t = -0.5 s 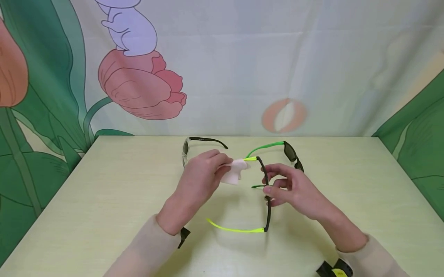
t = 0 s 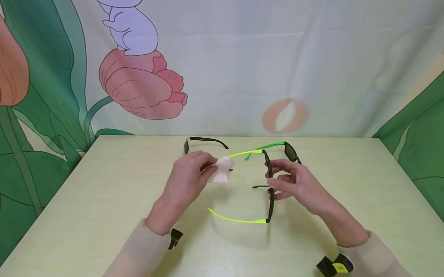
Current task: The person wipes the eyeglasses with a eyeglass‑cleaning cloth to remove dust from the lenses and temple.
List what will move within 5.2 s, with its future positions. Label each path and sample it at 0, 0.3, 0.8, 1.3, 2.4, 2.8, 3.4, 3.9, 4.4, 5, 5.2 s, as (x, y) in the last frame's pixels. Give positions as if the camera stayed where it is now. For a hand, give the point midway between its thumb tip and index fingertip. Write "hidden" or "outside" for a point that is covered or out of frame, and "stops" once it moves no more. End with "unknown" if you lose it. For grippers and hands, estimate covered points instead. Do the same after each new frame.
pale pink cleaning cloth: (221, 170) (213, 170) (216, 175) (219, 180) (218, 185) (219, 186) (215, 195) (212, 201) (217, 220) (222, 229) (221, 229)
black sunglasses with neon yellow temples: (271, 187) (274, 179) (265, 171) (256, 168) (263, 160) stops
clear-framed sunglasses with blue lenses and black temples: (187, 149) (187, 149) (187, 149) (187, 149) (187, 149) (187, 149) (187, 149) (187, 149) (187, 149) (187, 149) (179, 157)
left hand: (213, 165) (207, 164) (208, 168) (210, 172) (211, 177) (212, 178) (208, 184) (205, 191) (210, 204) (211, 213) (212, 214)
right hand: (257, 169) (260, 165) (255, 160) (247, 159) (255, 152) (254, 151) (240, 150) (220, 165) (207, 168) stops

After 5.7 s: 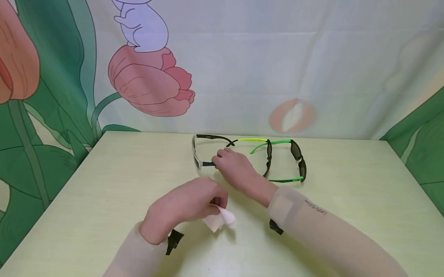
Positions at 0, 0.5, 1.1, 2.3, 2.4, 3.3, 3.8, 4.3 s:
pale pink cleaning cloth: (220, 219) (211, 193) (199, 151) (240, 162) (244, 161) (247, 164) (237, 151) (244, 158)
clear-framed sunglasses with blue lenses and black temples: (195, 152) (198, 143) (209, 129) (236, 145) (241, 146) (220, 146) (247, 148) (248, 146)
left hand: (213, 204) (208, 183) (193, 146) (228, 159) (232, 161) (234, 162) (227, 155) (235, 162)
right hand: (214, 164) (219, 153) (232, 144) (247, 150) (249, 151) (244, 153) (250, 151) (253, 151)

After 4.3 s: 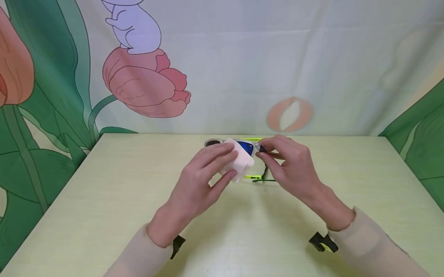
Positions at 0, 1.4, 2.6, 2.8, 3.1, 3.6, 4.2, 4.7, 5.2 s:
pale pink cleaning cloth: (239, 158) (246, 155) (243, 153) (248, 155) (253, 157) (250, 152) (236, 144) (227, 140) (228, 144)
clear-framed sunglasses with blue lenses and black temples: (241, 147) (221, 150) (258, 155) (220, 152) (221, 155) (265, 153) (251, 154) (245, 150) (250, 154)
left hand: (230, 162) (238, 166) (232, 161) (237, 163) (244, 166) (237, 162) (227, 154) (217, 149) (220, 153)
right hand: (249, 151) (251, 151) (258, 154) (257, 155) (257, 156) (262, 155) (267, 156) stops

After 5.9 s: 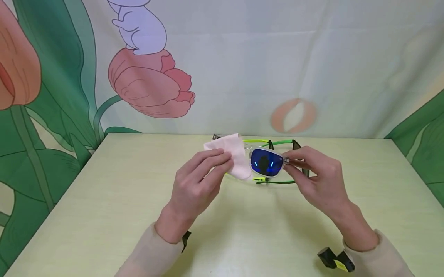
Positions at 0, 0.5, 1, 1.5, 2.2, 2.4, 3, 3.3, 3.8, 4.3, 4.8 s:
pale pink cleaning cloth: (234, 155) (237, 154) (238, 156) (235, 160) (240, 151) (241, 150) (246, 169) (246, 174) (248, 174) (255, 175) (251, 169)
clear-framed sunglasses with blue lenses and black temples: (253, 155) (256, 156) (256, 159) (253, 157) (262, 162) (262, 162) (252, 177) (256, 178) (263, 173) (262, 170) (251, 162)
left hand: (225, 160) (228, 160) (231, 160) (228, 162) (232, 158) (233, 158) (234, 165) (235, 169) (234, 167) (236, 168) (239, 167)

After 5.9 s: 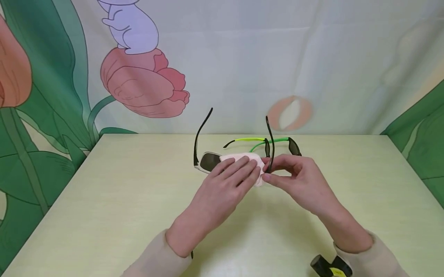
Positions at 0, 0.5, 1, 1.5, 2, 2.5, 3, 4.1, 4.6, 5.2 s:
pale pink cleaning cloth: (248, 165) (252, 167) (252, 172) (250, 163) (248, 167) (251, 170) (254, 167) (246, 168) (239, 168) (236, 166)
clear-framed sunglasses with blue lenses and black temples: (222, 162) (225, 162) (227, 164) (227, 165) (226, 163) (226, 167) (229, 166) (255, 170) stops
left hand: (242, 171) (245, 174) (243, 176) (249, 172) (246, 176) (246, 176) (248, 174) (235, 173) (225, 174) (227, 173)
right hand: (253, 170) (256, 170) (256, 171) (256, 169) (255, 172) (256, 170) (257, 170) (265, 169) stops

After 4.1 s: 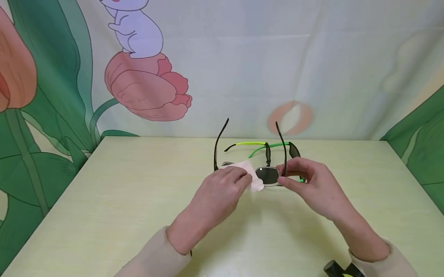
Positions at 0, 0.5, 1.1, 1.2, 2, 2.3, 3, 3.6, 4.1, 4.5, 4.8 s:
pale pink cleaning cloth: (248, 172) (241, 172) (238, 170) (238, 171) (242, 178) (242, 174) (243, 175) (247, 182) (242, 176) (247, 184) (249, 188)
left hand: (236, 177) (227, 177) (229, 177) (228, 178) (227, 185) (230, 180) (230, 181) (230, 187) (233, 181) (230, 187) (233, 190)

